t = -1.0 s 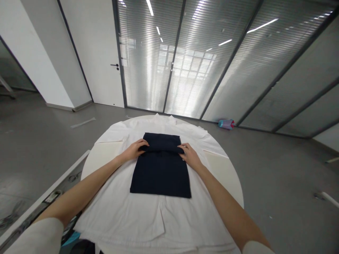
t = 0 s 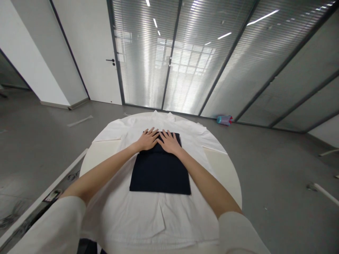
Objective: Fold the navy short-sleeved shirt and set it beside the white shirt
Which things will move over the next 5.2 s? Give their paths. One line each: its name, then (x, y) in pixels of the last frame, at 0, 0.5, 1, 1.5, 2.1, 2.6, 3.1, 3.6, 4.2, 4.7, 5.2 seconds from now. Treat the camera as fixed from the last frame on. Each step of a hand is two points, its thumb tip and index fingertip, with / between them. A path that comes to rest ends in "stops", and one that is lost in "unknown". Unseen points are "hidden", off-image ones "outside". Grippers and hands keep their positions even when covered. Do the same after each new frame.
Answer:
navy short-sleeved shirt: (160, 162) (160, 163) (161, 162) (161, 154) (161, 142) (161, 144) (161, 144) (160, 142) (191, 148) (192, 160) (197, 157)
left hand: (158, 140)/(160, 134) (154, 154)/(157, 148) (133, 187)/(144, 182) (131, 168)/(142, 162) (145, 131)/(147, 130) (159, 138)/(160, 133) (156, 136)/(153, 133) (155, 134)/(152, 132) (181, 143)/(176, 141) (181, 156)/(177, 149) (172, 162)/(174, 151)
right hand: (158, 141)/(159, 135) (167, 156)/(167, 152) (189, 194)/(182, 190) (195, 170)/(190, 170) (180, 135)/(178, 134) (157, 136)/(157, 132) (177, 135)/(180, 133) (173, 143)/(176, 139) (206, 135)/(208, 133) (200, 151)/(201, 150) (206, 148)/(207, 143)

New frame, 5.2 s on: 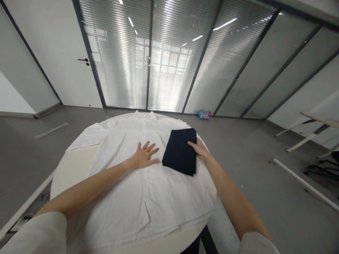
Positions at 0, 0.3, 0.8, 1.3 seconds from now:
navy short-sleeved shirt: (181, 151) (206, 161) stops
left hand: (158, 160)/(159, 149) (156, 160)/(158, 149) (140, 141)/(137, 133) (135, 141)/(131, 132)
right hand: (188, 142)/(188, 137) (208, 150)/(207, 147) stops

